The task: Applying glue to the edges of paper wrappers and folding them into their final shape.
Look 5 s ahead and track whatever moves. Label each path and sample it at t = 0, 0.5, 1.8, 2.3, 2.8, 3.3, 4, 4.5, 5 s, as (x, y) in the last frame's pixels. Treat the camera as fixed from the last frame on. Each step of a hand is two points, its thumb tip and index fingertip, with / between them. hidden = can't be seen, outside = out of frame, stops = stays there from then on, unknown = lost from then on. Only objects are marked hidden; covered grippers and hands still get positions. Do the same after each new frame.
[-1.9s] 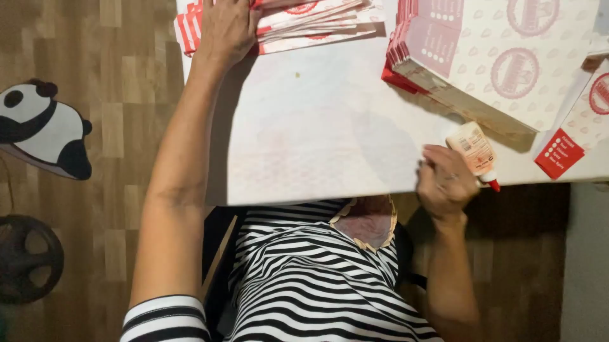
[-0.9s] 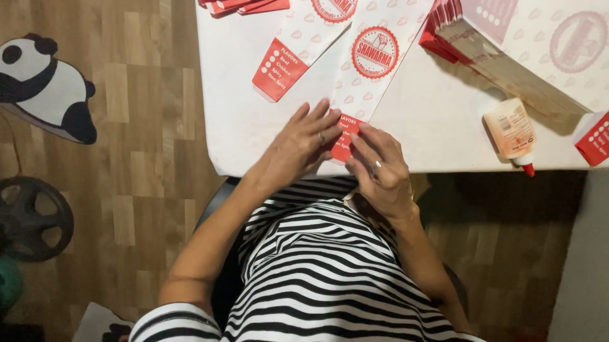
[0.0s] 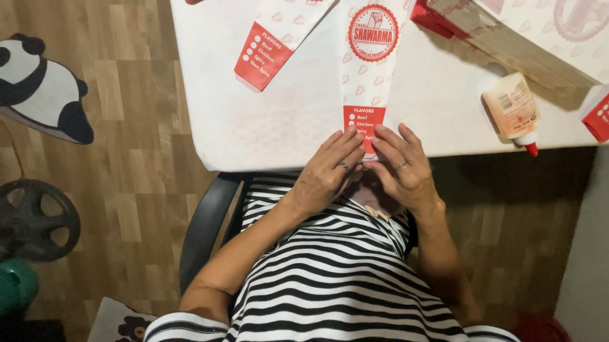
red and white shawarma wrapper: (293, 17) (293, 17) (293, 17) (301, 15) (330, 44) (333, 48) stops
left hand: (365, 166)/(367, 148) (371, 162)/(370, 150) (348, 132)/(344, 127) (311, 118)/(310, 90) (344, 151)/(345, 132) (361, 160)/(347, 131) (338, 163)/(336, 156) (324, 152)/(334, 150) outside
right hand: (363, 162)/(372, 141) (379, 159)/(386, 148) (367, 150)/(364, 135) (366, 153)/(367, 135) (364, 153)/(366, 135) (363, 155)/(366, 135) (343, 164)/(346, 158) (350, 153)/(351, 151) (354, 155)/(350, 149)

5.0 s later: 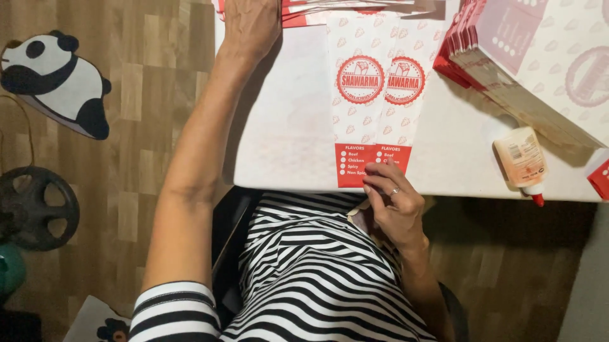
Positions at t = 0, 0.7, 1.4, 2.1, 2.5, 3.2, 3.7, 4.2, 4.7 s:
red and white shawarma wrapper: hidden (311, 65) (314, 84) (317, 87) stops
left hand: (254, 14)/(266, 9) (341, 160)/(316, 150) (328, 194)/(320, 169) (312, 188)/(313, 183) (313, 185)/(310, 183) (314, 180)/(315, 171) unknown
right hand: (368, 184)/(365, 178) (363, 186)/(356, 173) (350, 190)/(345, 177) (319, 191)/(322, 184) (319, 185)/(324, 184) (325, 181)/(325, 180) (329, 182)/(325, 170) (337, 184)/(320, 168) (328, 188)/(311, 171)

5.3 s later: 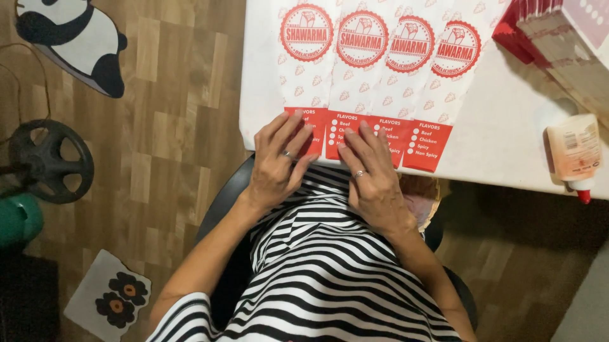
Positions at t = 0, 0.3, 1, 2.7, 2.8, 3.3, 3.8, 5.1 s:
red and white shawarma wrapper: (305, 45) (305, 45) (310, 45) (318, 49) stops
red and white shawarma wrapper: hidden hidden hidden hidden outside (319, 36) (317, 37) (282, 43)
left hand: (317, 153)/(310, 126) (303, 161)/(303, 152) (299, 155)/(301, 150) unknown
right hand: (354, 163)/(339, 143) (307, 165)/(310, 153) (305, 155)/(309, 153) (325, 154)/(312, 147) (326, 154)/(312, 147) (317, 155)/(309, 146) stops

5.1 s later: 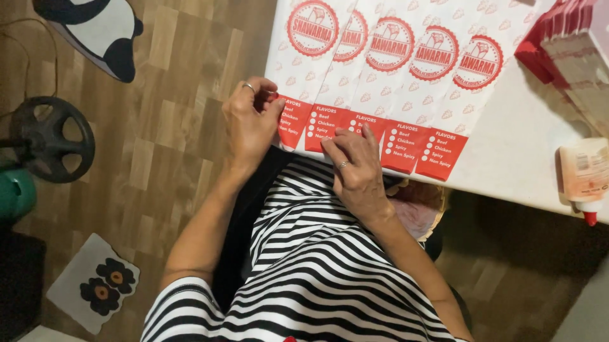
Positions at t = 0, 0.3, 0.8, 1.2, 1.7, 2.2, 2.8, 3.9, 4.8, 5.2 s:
red and white shawarma wrapper: (309, 40) (294, 40) (299, 39) (302, 40) (301, 43) (304, 40) (305, 47) stops
glue bottle with red tip: (585, 174) (585, 174) (585, 174) (585, 174) (585, 174) (585, 174) (585, 174) (493, 198) (516, 207) (478, 192)
left hand: (281, 99)/(274, 90) (279, 98)/(274, 97) (277, 114)/(272, 112) (280, 144)/(279, 134) (278, 137)/(277, 135) (276, 130)/(278, 122) (295, 155)/(315, 147) (421, 180)/(433, 162) (436, 176)/(435, 162) (428, 168)/(436, 161)
right hand: (335, 151)/(324, 140) (334, 153)/(323, 139) (314, 153)/(305, 140) (284, 148)/(289, 137) (286, 141)/(293, 139) (293, 139)/(296, 138) (501, 150)/(532, 145) (472, 202)/(498, 190) (495, 206)/(521, 199) (458, 196)/(485, 186)

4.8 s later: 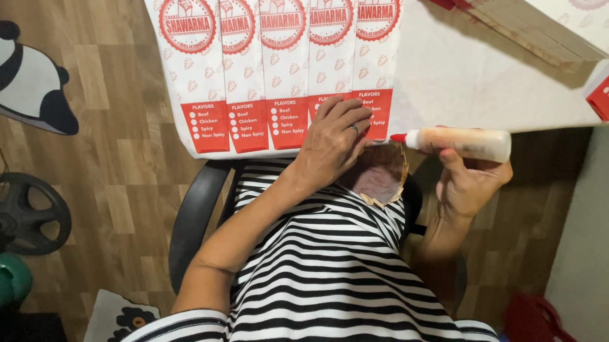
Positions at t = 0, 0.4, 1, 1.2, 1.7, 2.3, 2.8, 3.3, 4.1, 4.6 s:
glue bottle with red tip: (459, 143) (416, 141) (417, 139) (455, 143) (402, 142) (400, 142) (370, 141) (403, 140) (349, 137) (327, 139)
left hand: (373, 138)/(368, 124) (365, 132)/(370, 123) (361, 142)/(369, 123) (363, 130)/(371, 120) (334, 146)/(333, 131) (334, 147)/(332, 133) (316, 135)/(330, 134) (289, 131)/(295, 128) (288, 154)/(287, 134) (273, 138)/(288, 136)
right hand: (438, 149)/(463, 133) (398, 151)/(423, 132) (397, 149)/(424, 132) (436, 151)/(464, 138) (389, 153)/(414, 134) (387, 151)/(404, 135) (357, 152)/(380, 133) (394, 148)/(414, 132) (336, 151)/(351, 132) (320, 150)/(331, 132)

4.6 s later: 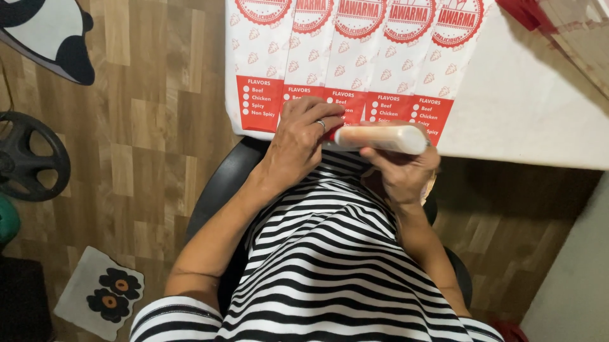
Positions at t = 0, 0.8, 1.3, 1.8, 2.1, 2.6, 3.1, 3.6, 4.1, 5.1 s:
glue bottle with red tip: (381, 137) (353, 130) (352, 131) (328, 133) (364, 134) (308, 122) (287, 117) (282, 122) (355, 123) outside
left hand: (327, 126)/(343, 127) (292, 138)/(292, 121) (295, 139)/(293, 119) (283, 123)/(294, 119) (275, 124)/(294, 118) (252, 126)/(248, 111) (253, 134)/(247, 111) (248, 123)/(249, 109) (231, 121)/(249, 109) (438, 149)/(432, 137)
right hand: (369, 147)/(385, 131) (343, 143)/(360, 125) (341, 141)/(358, 122) (310, 142)/(328, 121) (353, 143)/(371, 127) (299, 135)/(317, 112) (278, 132)/(291, 114) (273, 133)/(284, 116) (350, 138)/(365, 124) (432, 150)/(442, 135)

